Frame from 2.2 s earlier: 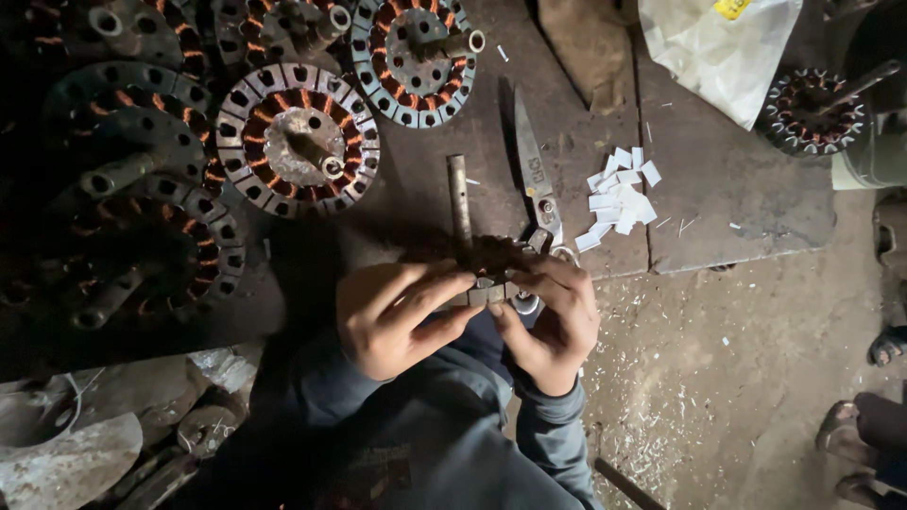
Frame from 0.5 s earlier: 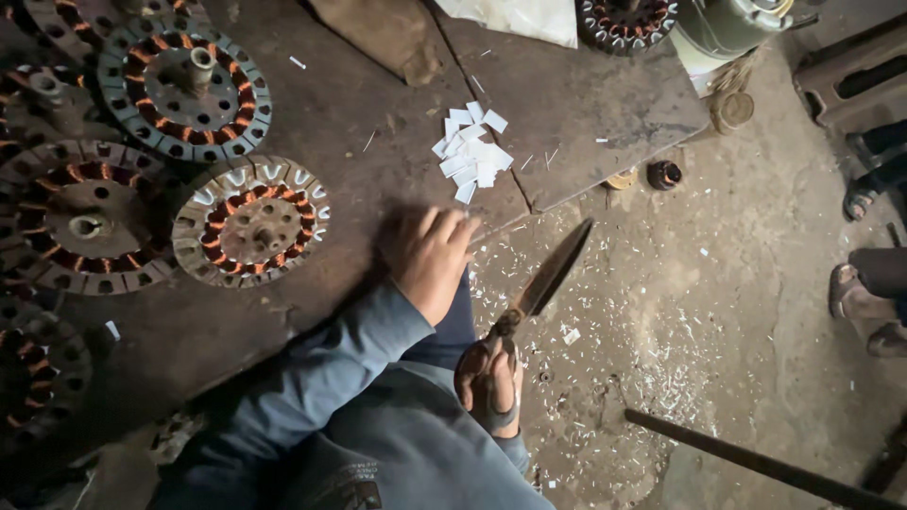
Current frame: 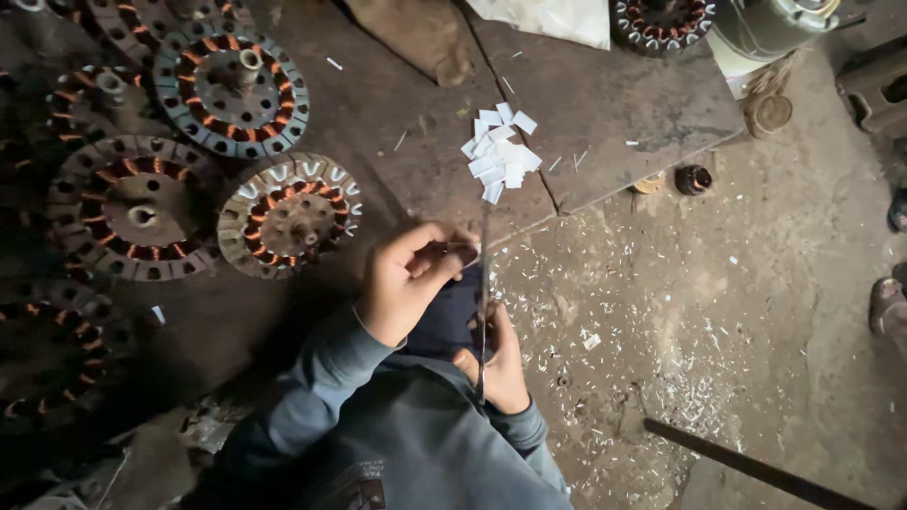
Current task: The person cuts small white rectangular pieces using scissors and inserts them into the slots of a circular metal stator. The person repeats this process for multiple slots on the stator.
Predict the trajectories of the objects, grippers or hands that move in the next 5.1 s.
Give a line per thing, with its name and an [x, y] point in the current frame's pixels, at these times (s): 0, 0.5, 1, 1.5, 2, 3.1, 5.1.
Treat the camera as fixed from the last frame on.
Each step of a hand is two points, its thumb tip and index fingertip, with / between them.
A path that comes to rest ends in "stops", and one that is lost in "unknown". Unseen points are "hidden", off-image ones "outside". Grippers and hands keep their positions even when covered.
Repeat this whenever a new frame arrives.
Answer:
large metal scissors: [485, 295] [473, 289] [508, 318] [517, 340] [514, 332] [535, 335] [429, 157]
small white rectangular piece: [473, 248] [455, 252] hidden hidden hidden [560, 320] hidden
left hand: [460, 259]/[464, 247] [446, 265]/[445, 245] [497, 305]/[506, 285] [510, 316]/[526, 288] [517, 309]/[529, 287] [535, 326]/[553, 307] unknown
right hand: [453, 361]/[471, 314] [449, 338]/[468, 324] [481, 362]/[527, 329] [503, 379]/[525, 368] [499, 375]/[532, 353] [516, 365]/[544, 338] unknown

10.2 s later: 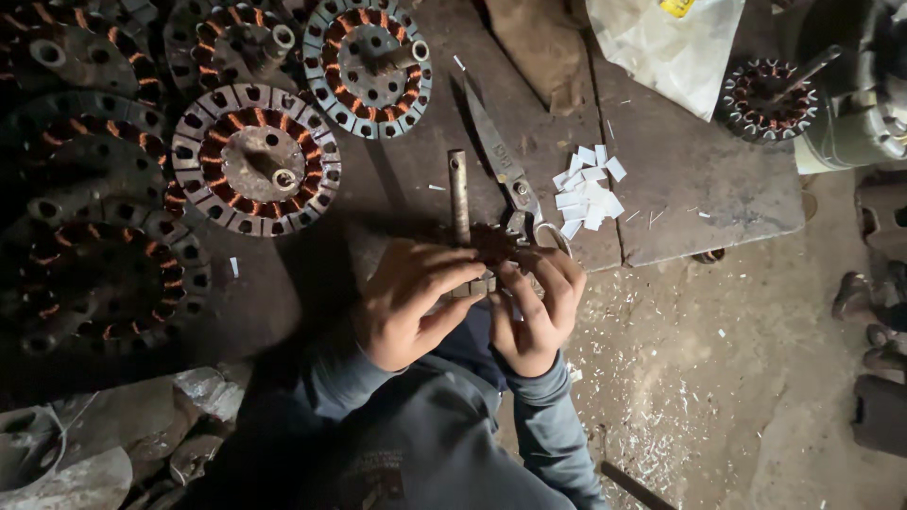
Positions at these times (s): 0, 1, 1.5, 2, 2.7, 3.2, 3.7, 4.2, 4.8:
metal stator with copper windings and partly lined slots: [475, 278] [485, 278] hidden hidden [407, 204] stops
large metal scissors: [519, 188] [519, 188] [519, 188] [535, 221] [512, 290] [548, 342] [532, 329] [534, 322] [528, 330]
small white rectangular piece: hidden hidden hidden hidden [617, 257] [578, 231] [570, 271] [566, 284] hidden
left hand: [475, 290]/[477, 262] [472, 249]/[482, 232] [429, 203]/[420, 195] [423, 224]/[419, 219] [507, 272]/[520, 262] [552, 287]/[567, 242] [545, 272]/[556, 257] [538, 295]/[553, 274] [546, 306]/[557, 282]
right hand: [493, 286]/[510, 264] [495, 301]/[496, 275] [453, 239]/[452, 223] [517, 309]/[553, 280] [496, 346]/[517, 336] [520, 362]/[507, 370] [495, 345]/[517, 333] [494, 350]/[514, 345] [496, 366]/[510, 360]

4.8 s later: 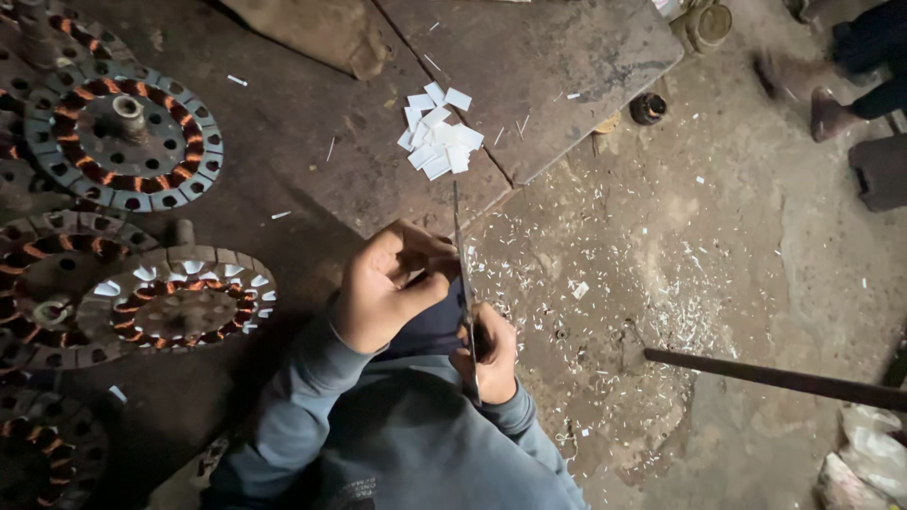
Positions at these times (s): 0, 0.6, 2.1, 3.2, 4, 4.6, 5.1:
large metal scissors: [466, 295] [473, 297] [429, 178] [415, 156] [426, 239] [428, 311] [438, 299]
small white rectangular piece: hidden hidden [403, 241] [420, 277] [383, 240] [420, 207] [436, 210]
left hand: [444, 279]/[440, 252] [457, 285]/[456, 263] [392, 251]/[388, 225] [392, 281]/[388, 270] [382, 250]/[383, 229] [411, 215]/[410, 171] [427, 234]/[422, 205]
right hand: [454, 345]/[465, 332] [450, 351]/[463, 337] [435, 249]/[465, 222] [428, 283]/[427, 268] [438, 300]/[453, 281] [410, 397]/[412, 361] [410, 362]/[438, 366]

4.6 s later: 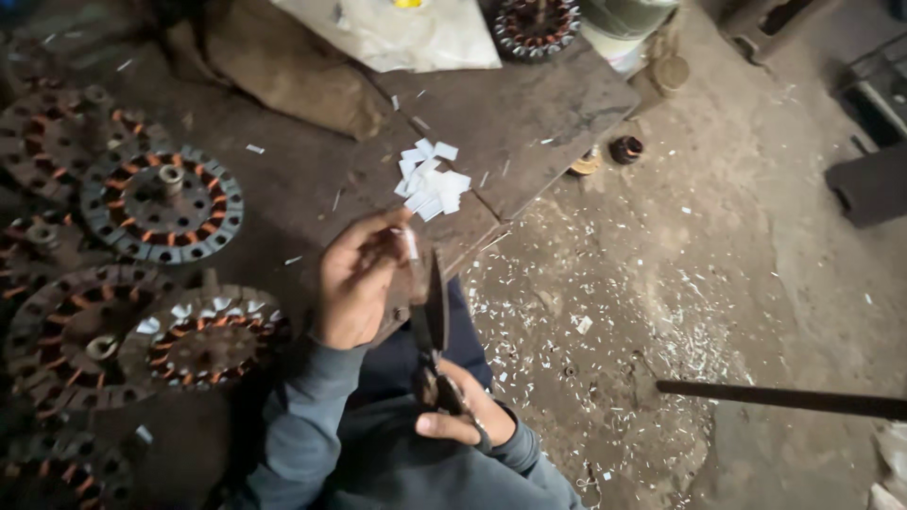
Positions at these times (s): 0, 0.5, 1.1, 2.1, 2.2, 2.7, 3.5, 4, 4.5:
metal stator with copper windings and partly lined slots: [206, 337] [206, 337] [206, 337] [206, 337] [206, 337] [206, 337] [206, 337] [237, 319] [280, 332]
large metal scissors: [429, 340] [439, 329] [417, 259] [356, 228] stops
small white rectangular piece: [410, 244] [426, 246] [381, 281] [378, 288] [381, 296] [358, 321] [307, 351] [236, 281] [285, 327]
left hand: [404, 253]/[401, 215] [420, 268]/[413, 243] [372, 279]/[363, 268] [370, 303]/[371, 293] [372, 306]/[373, 299] [364, 333]/[355, 342] [252, 386]/[190, 363] [227, 312]/[175, 284] [269, 369]/[237, 337]
right hand: [420, 425]/[421, 391] [419, 393]/[446, 395] [436, 300]/[457, 291] [394, 299]/[393, 291] [392, 300]/[390, 294] [365, 320]/[362, 317] [319, 357]/[319, 346] [251, 289]/[260, 283] [295, 335]/[303, 329]

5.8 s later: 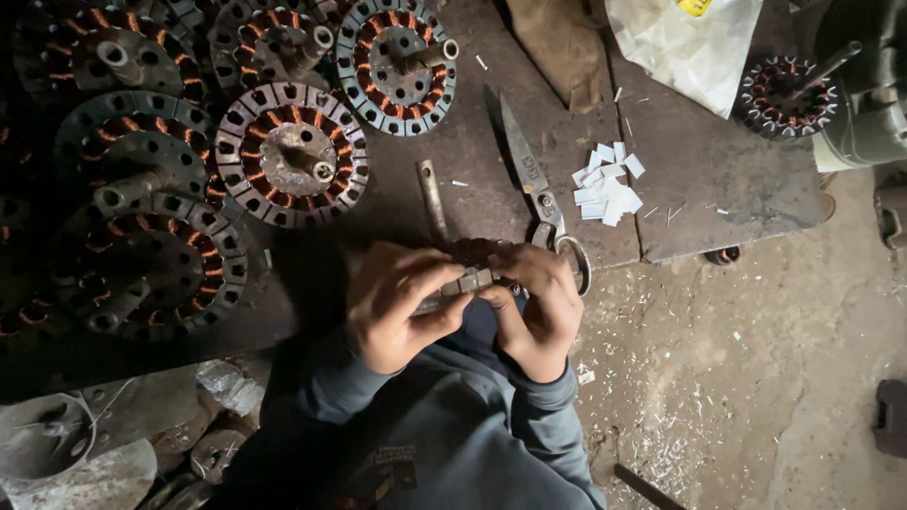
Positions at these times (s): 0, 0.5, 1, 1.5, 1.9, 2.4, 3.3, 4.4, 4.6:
metal stator with copper windings and partly lined slots: [456, 280] [462, 284] [438, 226] [431, 204] [447, 194] stops
large metal scissors: [546, 203] [546, 203] [546, 203] [546, 203] [556, 245] [572, 319] [591, 337] [564, 333] [563, 339]
small white rectangular piece: hidden hidden hidden hidden hidden hidden [585, 212] [613, 225] [624, 235]
left hand: [468, 291]/[455, 263] [467, 307]/[461, 279] [441, 213]/[432, 183] [413, 182]/[406, 151] [475, 255]/[498, 241] [584, 205]/[598, 185] [581, 221]/[577, 217] [607, 240]/[589, 234] [615, 249]/[602, 238]
right hand: [481, 282]/[506, 263] [487, 289]/[503, 276] [468, 239]/[480, 189] [542, 275]/[560, 243] [554, 305]/[566, 293] [531, 363]/[534, 363] [542, 367]/[543, 362] [536, 377]/[530, 374] [536, 390]/[528, 380]

